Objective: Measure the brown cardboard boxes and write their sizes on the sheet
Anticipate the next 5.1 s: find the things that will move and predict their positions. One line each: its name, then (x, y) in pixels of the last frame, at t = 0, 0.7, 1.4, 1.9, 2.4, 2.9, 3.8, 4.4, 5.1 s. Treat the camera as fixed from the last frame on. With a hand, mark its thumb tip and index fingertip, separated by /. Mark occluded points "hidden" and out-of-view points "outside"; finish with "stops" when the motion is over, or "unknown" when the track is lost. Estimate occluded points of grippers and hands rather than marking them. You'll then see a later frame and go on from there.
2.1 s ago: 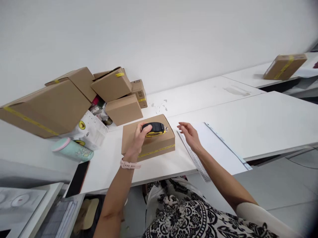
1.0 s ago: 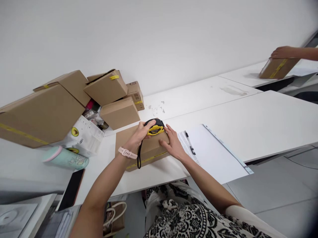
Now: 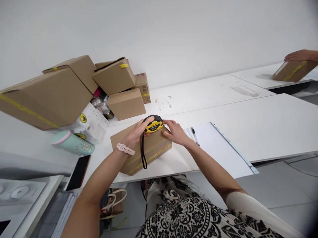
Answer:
yellow and black tape measure: (154, 124) (153, 124) (151, 125) (114, 148) (91, 162) (105, 151) (93, 145) (93, 148) (83, 153)
left hand: (154, 116)/(156, 120) (154, 116)/(156, 120) (152, 118)/(153, 121) (109, 145)/(112, 144) (82, 157)/(89, 154) (97, 145)/(103, 144) (87, 139)/(93, 140) (87, 143)/(93, 144) (67, 155)/(85, 147)
right hand: (163, 132)/(160, 122) (160, 123)/(150, 115) (159, 126)/(151, 118) (156, 128)/(149, 120) (156, 130)/(150, 124) (166, 127)/(162, 122) (163, 128)/(163, 123) (164, 128)/(163, 124) (180, 118)/(169, 115)

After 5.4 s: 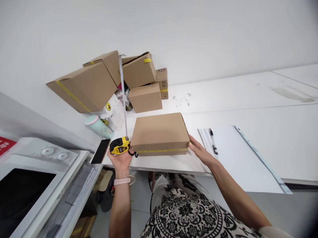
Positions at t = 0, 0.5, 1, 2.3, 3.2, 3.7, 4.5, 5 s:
yellow and black tape measure: (120, 146) (124, 137) (127, 146) (124, 191) (119, 198) (119, 197) (135, 163) (143, 151)
brown cardboard box with yellow tape: (160, 134) (169, 140) (169, 133) (152, 135) (151, 136) (151, 136) (151, 136) (150, 133)
left hand: (109, 146)/(122, 140) (111, 135)/(120, 130) (113, 145)/(125, 138) (109, 194)/(120, 183) (104, 200)/(114, 190) (104, 197)/(114, 189) (122, 164)/(133, 155) (129, 152)/(140, 145)
right hand: (189, 142)/(183, 131) (196, 135)/(195, 123) (198, 145)/(199, 130) (169, 144)/(165, 138) (163, 118)/(163, 119) (163, 119)/(163, 119) (184, 118)/(177, 120) (173, 126)/(170, 120)

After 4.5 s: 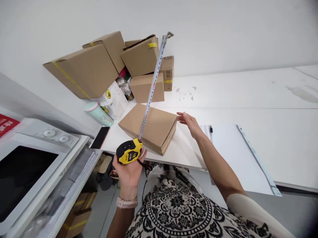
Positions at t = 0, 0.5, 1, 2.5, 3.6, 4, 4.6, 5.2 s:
yellow and black tape measure: (129, 151) (138, 141) (151, 122) (106, 163) (135, 144) (149, 149) (124, 155) (122, 124)
brown cardboard box with yellow tape: (149, 128) (147, 124) (155, 111) (155, 117) (155, 117) (153, 117) (142, 123) (161, 114)
left hand: (116, 151)/(128, 143) (123, 141)/(135, 135) (137, 115)/(152, 112) (93, 158)/(106, 153) (123, 143)/(132, 136) (139, 144)/(148, 140) (109, 152)/(121, 146) (111, 123)/(124, 118)
right hand: (183, 111)/(176, 114) (171, 119)/(170, 112) (185, 116)/(182, 118) (177, 108)/(171, 108) (167, 143)/(165, 126) (182, 128)/(177, 123) (168, 93)/(162, 96) (184, 133)/(191, 120)

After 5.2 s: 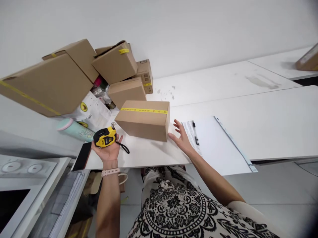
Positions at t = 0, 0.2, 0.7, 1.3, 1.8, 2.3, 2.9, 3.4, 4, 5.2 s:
yellow and black tape measure: (105, 138) (104, 134) (99, 121) (116, 116) (129, 123) stops
brown cardboard box with yellow tape: (144, 120) (144, 120) (145, 117) (143, 128) stops
black and clear pen: (195, 133) (195, 133) (195, 133) (195, 133) (195, 133) (226, 113) (217, 113) (212, 115) (209, 117) (210, 118)
left hand: (90, 140)/(105, 131) (89, 138)/(105, 128) (85, 123)/(97, 115) (115, 117)/(107, 113) (141, 131)/(130, 116) (199, 149)/(199, 138) (202, 148)/(200, 138) stops
right hand: (169, 134)/(174, 120) (170, 131)/(177, 116) (175, 112)/(168, 114) (180, 114)/(177, 116) (195, 127)/(199, 127) (209, 121)/(206, 118) (200, 122)/(201, 125) (199, 126)/(203, 127) stops

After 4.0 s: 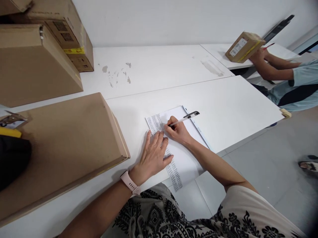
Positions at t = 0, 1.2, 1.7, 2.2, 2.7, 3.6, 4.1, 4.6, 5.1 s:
black and clear pen: (183, 119) (183, 118) (184, 118) (186, 117) (184, 118) (185, 117) (185, 117) (188, 120) (161, 135)
left hand: (173, 154)/(166, 139) (173, 154)/(167, 139) (173, 154)/(167, 139) (173, 154)/(167, 139) (173, 154)/(167, 139) (173, 154)/(167, 139) (173, 154)/(167, 139) (173, 154)/(167, 139) (168, 156)/(170, 151)
right hand: (164, 126)/(169, 127) (165, 126)/(170, 127) (165, 126)/(171, 127) (166, 125)/(171, 127) (165, 125)/(172, 126) (167, 125)/(172, 126) (167, 125)/(172, 126) (168, 119)/(170, 121) (173, 119)/(163, 112)

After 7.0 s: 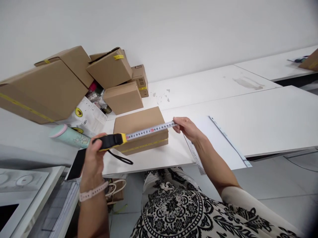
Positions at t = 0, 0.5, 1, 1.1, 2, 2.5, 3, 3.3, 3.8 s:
yellow and black tape measure: (110, 141) (101, 137) (99, 139) (99, 140) (93, 141) (118, 176) (166, 165) (172, 172) (164, 175)
left hand: (102, 138)/(104, 136) (94, 130)/(96, 132) (91, 133)/(95, 135) (90, 133)/(94, 137) (86, 136)/(90, 139) (108, 179)/(118, 165) (159, 165)/(169, 162) (166, 172)/(172, 163) (157, 173)/(166, 166)
right hand: (170, 119)/(177, 131) (162, 118)/(159, 122) (159, 120)/(156, 122) (159, 121)/(156, 122) (158, 121)/(155, 122) (157, 99)/(157, 103) (147, 106)/(149, 110) (144, 108)/(150, 111) (145, 108)/(151, 111)

